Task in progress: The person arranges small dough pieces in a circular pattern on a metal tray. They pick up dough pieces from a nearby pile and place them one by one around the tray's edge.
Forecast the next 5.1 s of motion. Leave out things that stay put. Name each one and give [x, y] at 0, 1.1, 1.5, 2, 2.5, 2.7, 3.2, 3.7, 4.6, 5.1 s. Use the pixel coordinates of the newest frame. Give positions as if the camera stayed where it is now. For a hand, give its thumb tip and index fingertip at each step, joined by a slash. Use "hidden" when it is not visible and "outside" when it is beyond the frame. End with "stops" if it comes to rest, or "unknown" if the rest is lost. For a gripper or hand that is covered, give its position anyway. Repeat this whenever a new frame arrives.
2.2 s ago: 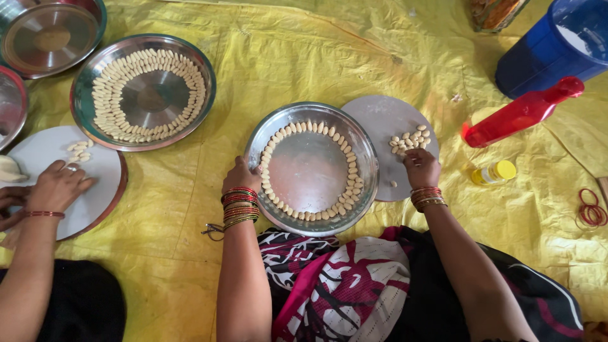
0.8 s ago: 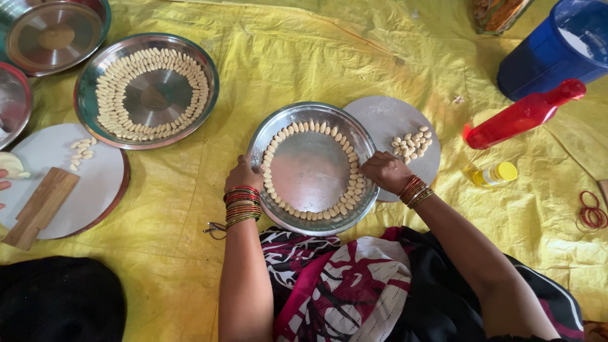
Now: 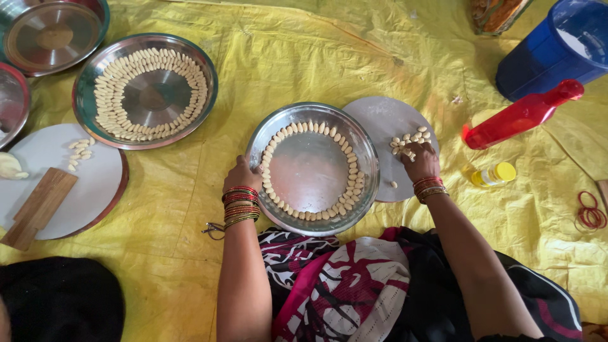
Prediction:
round steel tray with a ring of dough pieces: [313, 168] [311, 168] [311, 168] [312, 168] [312, 169] [311, 169] [311, 168] [311, 169] [313, 169] [335, 143]
small oval dough piece: [410, 155] [358, 167] [359, 167] [359, 167] [359, 167] [359, 167] [359, 167] hidden hidden hidden
small oval dough piece: hidden hidden hidden hidden hidden [407, 151] [371, 154] [358, 161] hidden hidden
left hand: [262, 167]/[244, 164] [257, 167]/[243, 163] [259, 167]/[243, 164] [259, 167]/[243, 164] [259, 168]/[242, 162] [258, 168]/[241, 163] [258, 167]/[243, 162] [258, 167]/[243, 163] [261, 167]/[246, 167] [268, 165]/[258, 167]
right hand: [402, 156]/[407, 146] [360, 167]/[358, 164] [381, 150]/[375, 147] [403, 150]/[404, 146] [401, 153]/[400, 147] [402, 150]/[402, 144] [372, 153]/[371, 148] [360, 160]/[360, 159] [366, 200]/[365, 197] [389, 173]/[387, 172]

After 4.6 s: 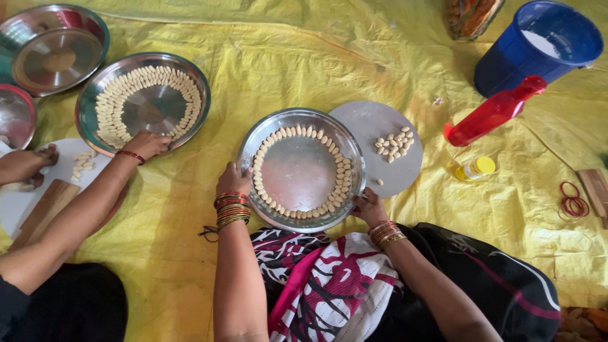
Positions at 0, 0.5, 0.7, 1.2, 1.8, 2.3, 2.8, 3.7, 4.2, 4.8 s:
round steel tray with a ring of dough pieces: [301, 170] [321, 145] [332, 130] [344, 122] [349, 121] [347, 120] [349, 117] [327, 116] [330, 115] [330, 120]
left hand: [251, 170]/[238, 170] [256, 167]/[248, 169] [265, 176]/[258, 176] [279, 187]/[269, 183] [352, 248]/[346, 247] [364, 264]/[363, 252] [372, 244]/[370, 237] [317, 159]/[294, 159] [315, 158]/[298, 156] [318, 166]/[308, 165]
right hand: [354, 197]/[353, 196] [374, 171]/[372, 170] [374, 156]/[372, 156] [375, 151]/[379, 148] [376, 160]/[392, 155] [379, 178]/[367, 156] [382, 176]/[371, 154] [392, 151]/[387, 144] [387, 162]/[386, 155] [400, 152]/[400, 146]

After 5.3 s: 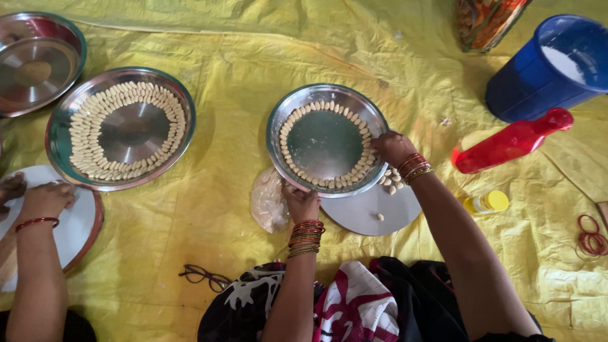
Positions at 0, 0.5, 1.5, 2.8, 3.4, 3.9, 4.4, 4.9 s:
small oval dough piece: hidden hidden hidden hidden hidden hidden [389, 132] [370, 139]
right hand: [376, 147]/[372, 146] [378, 151]/[372, 150] [381, 175]/[382, 167] [373, 141]/[372, 139] [400, 139]/[402, 139] [378, 175]/[383, 168] [392, 136]/[387, 128] [373, 136]/[368, 136]

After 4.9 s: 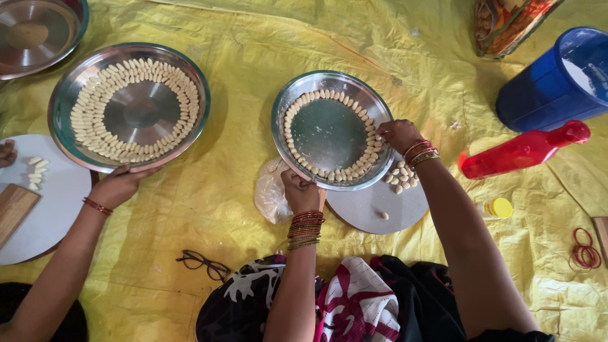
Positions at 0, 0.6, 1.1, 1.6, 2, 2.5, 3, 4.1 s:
right hand: [383, 134]/[378, 133] [390, 132]/[379, 131] [406, 161]/[406, 153] [412, 149]/[411, 148] [388, 125]/[386, 124] [389, 125]/[390, 125] [421, 151]/[421, 150] [386, 121]/[379, 122]

